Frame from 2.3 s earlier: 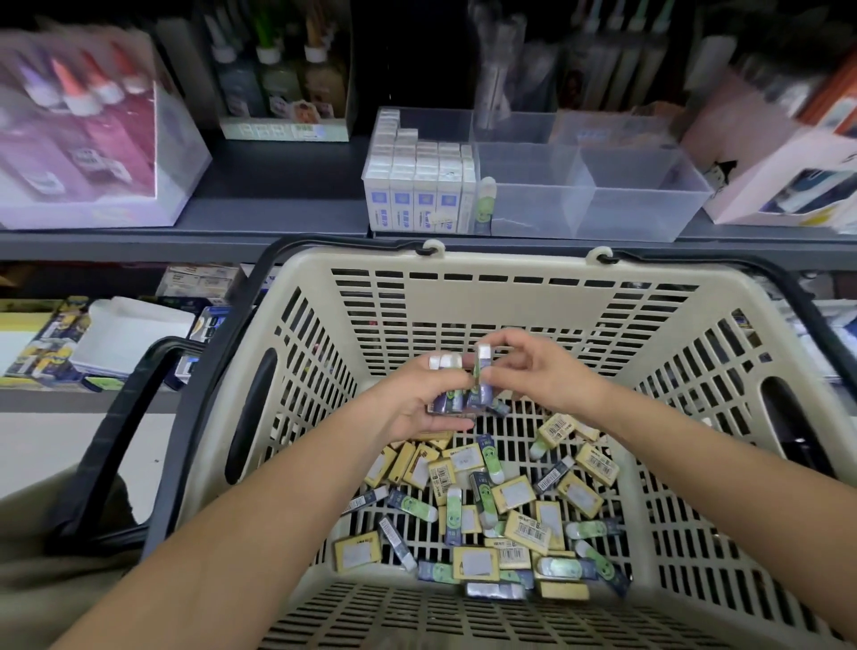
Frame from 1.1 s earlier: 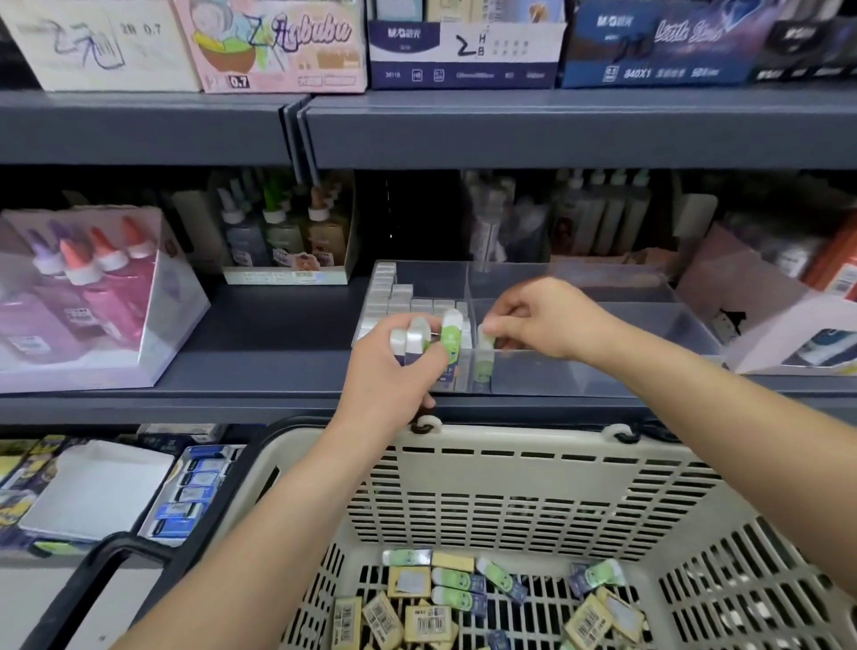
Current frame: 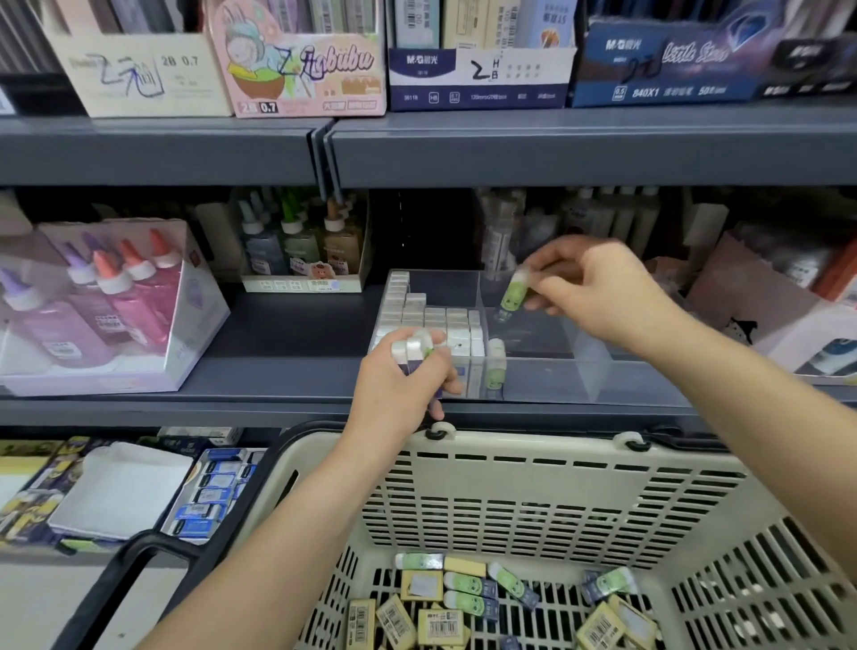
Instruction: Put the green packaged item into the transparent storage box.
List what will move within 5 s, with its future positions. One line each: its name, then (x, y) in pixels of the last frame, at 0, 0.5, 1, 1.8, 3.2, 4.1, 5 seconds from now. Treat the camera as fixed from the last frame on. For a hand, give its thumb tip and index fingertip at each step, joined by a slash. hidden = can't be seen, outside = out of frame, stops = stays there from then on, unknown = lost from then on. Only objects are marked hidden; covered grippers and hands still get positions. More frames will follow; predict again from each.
green packaged eraser: (513, 293) (495, 345) hidden hidden hidden hidden hidden
green packaged eraser: hidden hidden (454, 346) (505, 308) hidden hidden hidden
green packaged eraser: hidden hidden hidden hidden (421, 357) (467, 354) (515, 371)
left hand: (445, 350)/(443, 339) (441, 352)/(438, 339) (461, 355)/(458, 341) (441, 350)/(440, 347) (417, 353)/(449, 338) (466, 364)/(471, 342) (454, 372)/(465, 362)
right hand: (520, 276)/(522, 278) (496, 328)/(488, 333) (460, 330)/(453, 336) (506, 295)/(512, 292) (516, 284)/(512, 286) (474, 342)/(470, 340) (543, 344)/(514, 341)

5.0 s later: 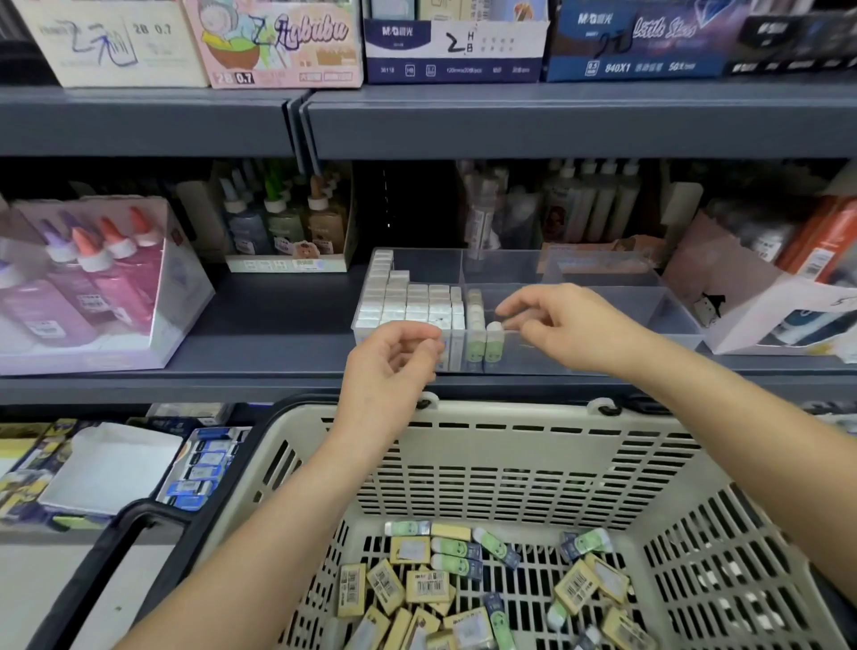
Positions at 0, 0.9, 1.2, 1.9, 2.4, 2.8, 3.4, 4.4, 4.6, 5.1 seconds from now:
bunch of green packaged erasers: hidden hidden (449, 550) (415, 578) (417, 545) (423, 546) (426, 444) (432, 327) stops
green packaged eraser: hidden (502, 641) (502, 641) (502, 641) (502, 641) (490, 596) (501, 472) (495, 318) hidden hidden
left hand: (434, 344)/(445, 334) (409, 549)/(417, 556) (447, 550)/(440, 567) (438, 545)/(435, 545) (449, 535)/(434, 531) (456, 544)/(435, 534) (459, 429)/(458, 429) (456, 326)/(458, 321) (461, 332)/(462, 324) (462, 331)/(461, 325)
right hand: (521, 317)/(494, 315) (461, 573)/(461, 538) (448, 579)/(463, 559) (477, 542)/(488, 547) (480, 597)/(481, 570) (478, 584)/(480, 563) (490, 480)/(490, 466) (508, 317)/(485, 329) (511, 296)/(483, 293) (502, 289)/(483, 288)

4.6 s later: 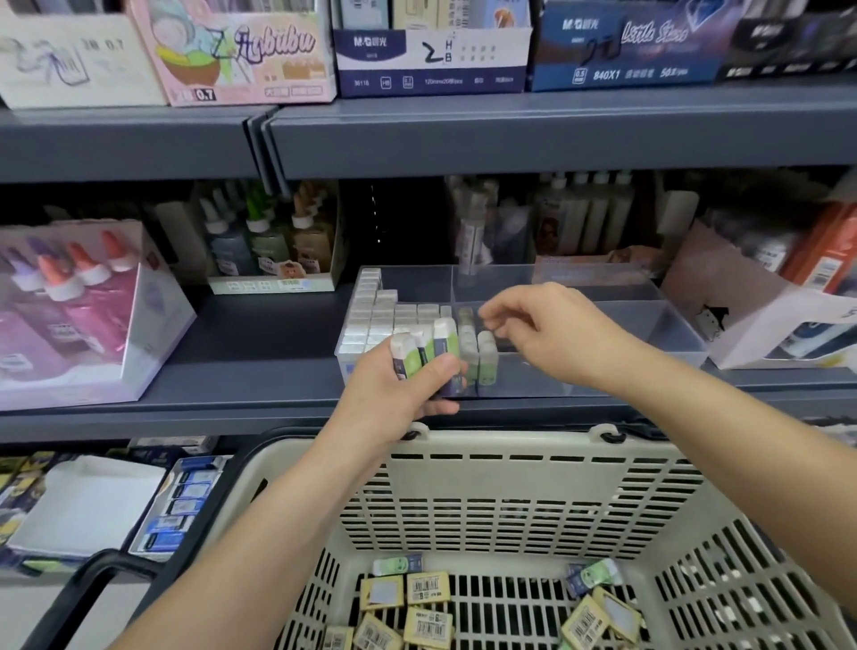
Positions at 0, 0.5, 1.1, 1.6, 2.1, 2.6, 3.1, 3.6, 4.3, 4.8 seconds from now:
bunch of green packaged erasers: (426, 352) (427, 353) (386, 346) (390, 348) (414, 350) (416, 367) hidden hidden hidden hidden
green packaged eraser: hidden hidden (495, 309) (486, 333) hidden hidden hidden hidden hidden hidden
green packaged eraser: hidden hidden hidden hidden hidden (454, 350) (485, 312) hidden hidden hidden
green packaged eraser: hidden hidden hidden hidden hidden hidden (399, 356) (428, 345) (497, 282) (486, 319)
left hand: (451, 356)/(451, 347) (452, 355)/(450, 348) (412, 334)/(419, 329) (416, 340)/(423, 334) (438, 355)/(448, 335) (454, 363)/(466, 343) (402, 359)/(411, 348) (414, 338)/(436, 332) (389, 339)/(360, 302) (390, 339)/(357, 301)
right hand: (503, 315)/(474, 312) (493, 308)/(473, 307) (492, 298)/(487, 295) (487, 322)/(490, 344) (501, 333)/(482, 314) (459, 338)/(455, 337) (487, 296)/(485, 296) (492, 304)/(487, 305) (508, 265)/(501, 269) (503, 308)/(487, 310)

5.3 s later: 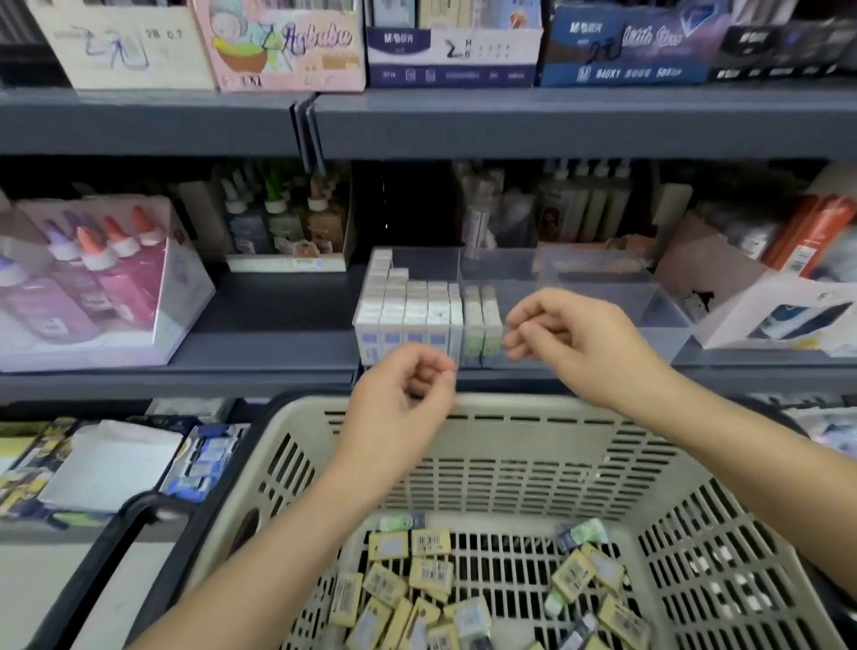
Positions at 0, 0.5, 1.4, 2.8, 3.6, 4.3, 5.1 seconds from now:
bunch of green packaged erasers: hidden hidden (444, 524) (435, 574) (421, 549) (418, 550) (450, 549)
green packaged eraser: hidden hidden hidden hidden hidden outside (481, 559)
left hand: (450, 378)/(457, 372) (387, 518)/(391, 504) (449, 523)/(448, 511) (466, 552)/(458, 553) (450, 548)/(444, 533) (448, 545)/(442, 531) (487, 549)/(484, 542)
right hand: (518, 340)/(505, 343) (466, 529)/(451, 519) (463, 567)/(468, 568) outside (435, 646)/(441, 645) outside (484, 570)/(480, 522)

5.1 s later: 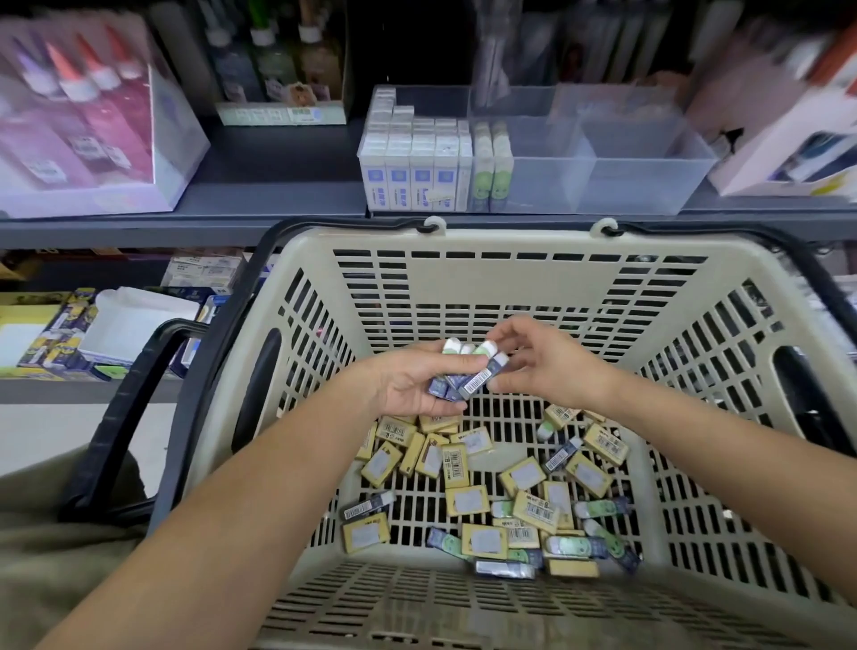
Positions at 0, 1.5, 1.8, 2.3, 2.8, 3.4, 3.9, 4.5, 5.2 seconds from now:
bunch of green packaged erasers: (455, 371) (443, 156) (458, 158) (447, 160) (444, 161) (442, 158) (433, 160) (450, 159) hidden
green packaged eraser: (483, 374) (519, 172) stops
green packaged eraser: hidden hidden hidden (539, 92) (519, 156) hidden hidden hidden hidden
green packaged eraser: hidden hidden hidden hidden hidden (476, 147) (529, 113) hidden hidden
left hand: (488, 367)/(486, 367) (474, 102)/(460, 138) (489, 126)/(470, 144) (470, 147)/(461, 138) (471, 150)/(458, 143) (481, 156)/(474, 149) (464, 140)/(453, 155) (463, 152)/(468, 148) (450, 152)/(451, 141)
right hand: (485, 386)/(483, 348) (526, 142)/(513, 156) (525, 124)/(511, 136) (554, 65)/(550, 58) (524, 138)/(515, 146) (473, 126)/(468, 131) (529, 99)/(528, 99) (512, 92)/(506, 115) (545, 73)/(552, 71)

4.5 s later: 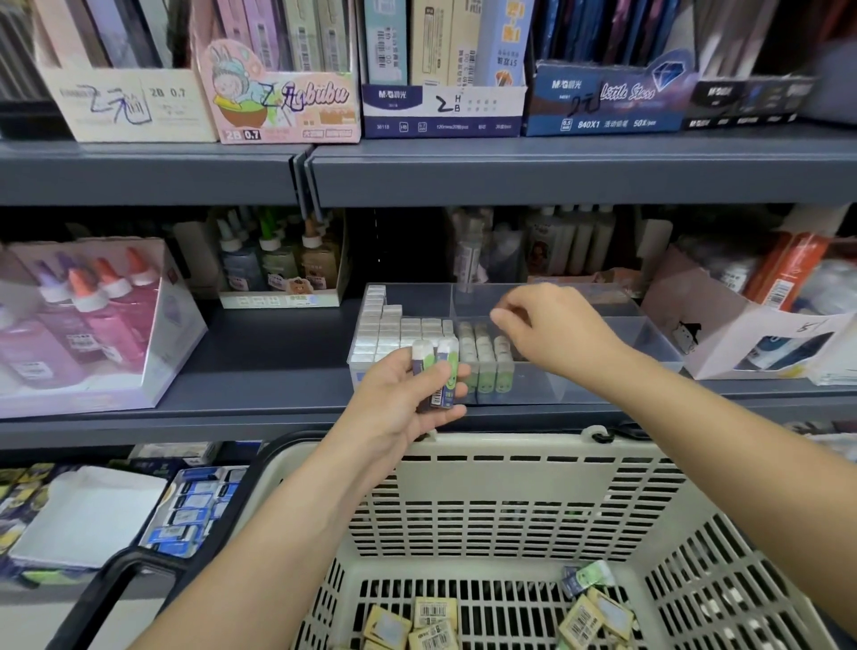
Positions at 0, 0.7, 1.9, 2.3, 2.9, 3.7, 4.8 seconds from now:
green packaged eraser: hidden (429, 373) (512, 298) (502, 317) hidden hidden hidden
packaged eraser with barcode: hidden hidden hidden hidden hidden outside (394, 614)
left hand: (449, 364)/(454, 360) (437, 363)/(437, 351) (404, 348)/(403, 327) (397, 362)/(363, 317) (395, 385)/(363, 339) (376, 590)/(371, 552) (419, 640)/(412, 621)
right hand: (491, 308)/(487, 322) (519, 289)/(524, 290) (518, 286)/(514, 288) (505, 307)/(500, 304) (527, 328)/(520, 326) outside outside

